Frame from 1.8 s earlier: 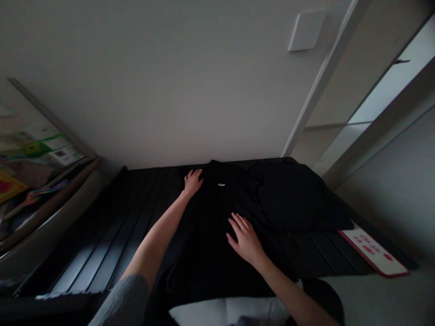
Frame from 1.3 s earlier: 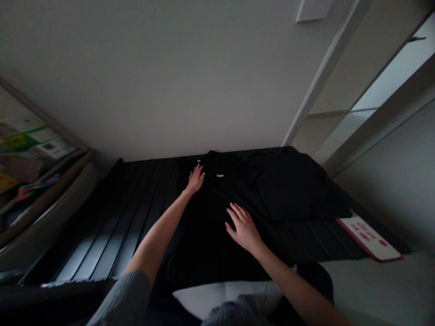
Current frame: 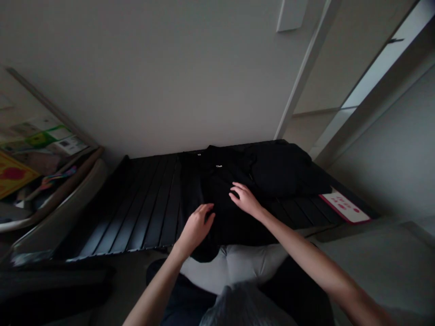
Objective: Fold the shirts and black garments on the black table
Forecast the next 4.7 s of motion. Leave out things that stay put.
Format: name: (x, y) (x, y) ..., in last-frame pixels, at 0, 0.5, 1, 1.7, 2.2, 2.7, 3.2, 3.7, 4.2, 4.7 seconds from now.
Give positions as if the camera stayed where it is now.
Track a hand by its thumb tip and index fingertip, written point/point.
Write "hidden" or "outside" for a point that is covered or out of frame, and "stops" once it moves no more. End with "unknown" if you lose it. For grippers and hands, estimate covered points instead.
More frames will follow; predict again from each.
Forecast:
black T-shirt with white chest logo: (221, 199) (228, 202) (219, 201) (217, 202) (212, 205) (213, 204) (215, 202) (204, 205) (207, 207) (206, 212)
left hand: (214, 215)/(216, 206) (210, 208)/(205, 195) (209, 209)/(204, 195) (209, 209)/(204, 196) (209, 209)/(203, 196) (209, 209)/(204, 196) (208, 212)/(205, 200) (191, 246)/(198, 231) (185, 248)/(197, 235) (197, 262)/(207, 253)
right hand: (232, 193)/(231, 188) (248, 163)/(250, 159) (212, 152)/(213, 149) (211, 168)/(212, 164) (200, 159)/(198, 155) (198, 169)/(198, 162) (234, 200)/(231, 193) (229, 258)/(219, 252) (255, 238)/(228, 239) (242, 247)/(227, 249)

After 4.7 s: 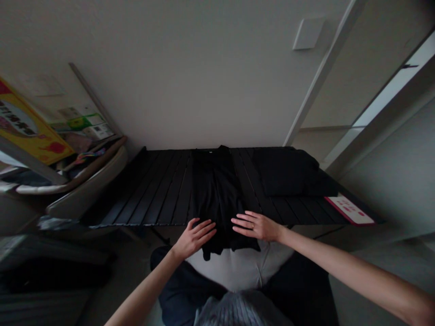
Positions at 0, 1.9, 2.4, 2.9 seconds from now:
black T-shirt with white chest logo: (217, 197) (215, 176) (234, 176) (289, 162)
left hand: (206, 238)/(216, 231) (200, 175)/(195, 173) unknown
right hand: (248, 231)/(235, 230) (233, 167)/(235, 168) (246, 153)/(246, 151) (305, 137)/(314, 130)

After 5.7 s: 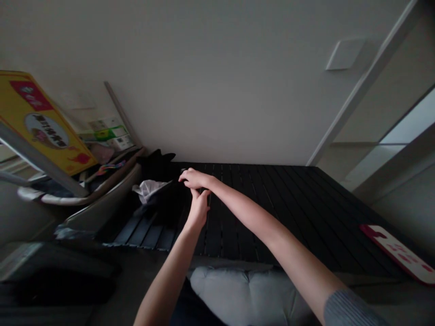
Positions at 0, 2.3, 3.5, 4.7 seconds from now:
black T-shirt with faint chest logo: (170, 197) hidden (223, 194) (240, 204)
right hand: (186, 181)/(179, 180) (208, 190)/(207, 189) (238, 174)/(235, 174) (287, 177)/(285, 180)

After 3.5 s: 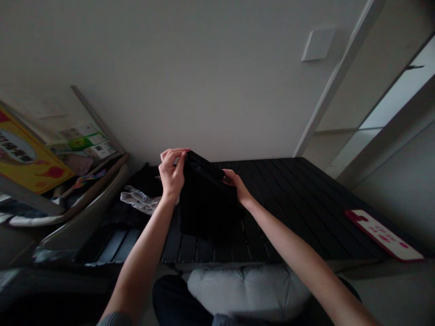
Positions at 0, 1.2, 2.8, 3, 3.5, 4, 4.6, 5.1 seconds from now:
black T-shirt with faint chest logo: (206, 199) (228, 205) (248, 210) (250, 212) (257, 209) (256, 204) (253, 197) (257, 197)
left hand: (183, 154)/(189, 155) (211, 170)/(211, 171) (208, 156)/(206, 154) (224, 178)/(225, 174) (243, 180)/(230, 171) (207, 169)/(206, 167) (221, 182)/(211, 175) (240, 216)/(239, 198)
right hand: (221, 176)/(218, 176) (273, 173)/(271, 176) (256, 160)/(257, 162) (241, 179)/(243, 172) (275, 163)/(276, 163) (287, 166)/(289, 167) (270, 180)/(282, 173) (278, 203)/(272, 200)

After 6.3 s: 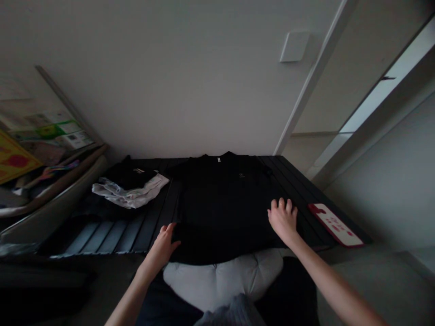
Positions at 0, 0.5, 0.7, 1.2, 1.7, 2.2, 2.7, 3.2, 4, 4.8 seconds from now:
black T-shirt with faint chest logo: (224, 206) (227, 202) (228, 205) (231, 205) (235, 205) (245, 204) (251, 202) (246, 200) (237, 199) (247, 211)
left hand: (177, 241)/(178, 226) (194, 227)/(184, 207) (197, 223)/(190, 207) (191, 191)/(185, 185) (192, 174)/(182, 171) (224, 164)/(219, 154) (229, 176)/(227, 167) (225, 189)/(221, 181) (222, 187)/(220, 180) (239, 211)/(232, 197)
right hand: (272, 209)/(274, 202) (197, 259)/(197, 231) (194, 251)/(194, 228) (213, 241)/(203, 232) (218, 246)/(208, 236) (223, 247)/(213, 238) (227, 251)/(216, 242) (230, 209)/(224, 209) (224, 156)/(224, 156) (262, 161)/(264, 163)

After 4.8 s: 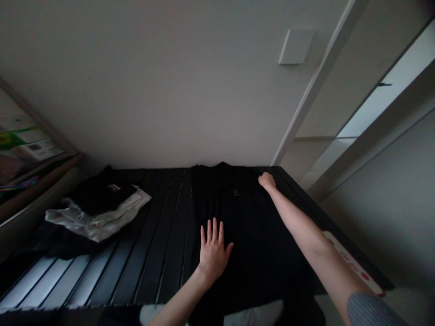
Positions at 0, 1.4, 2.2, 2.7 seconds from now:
black T-shirt with faint chest logo: (241, 234) (234, 239) (224, 247) (226, 263)
left hand: (230, 244)/(223, 224) (227, 269)/(222, 247) (188, 321)/(191, 290) outside
right hand: (259, 177)/(261, 178) (271, 248)/(266, 235) (289, 320)/(257, 278) outside

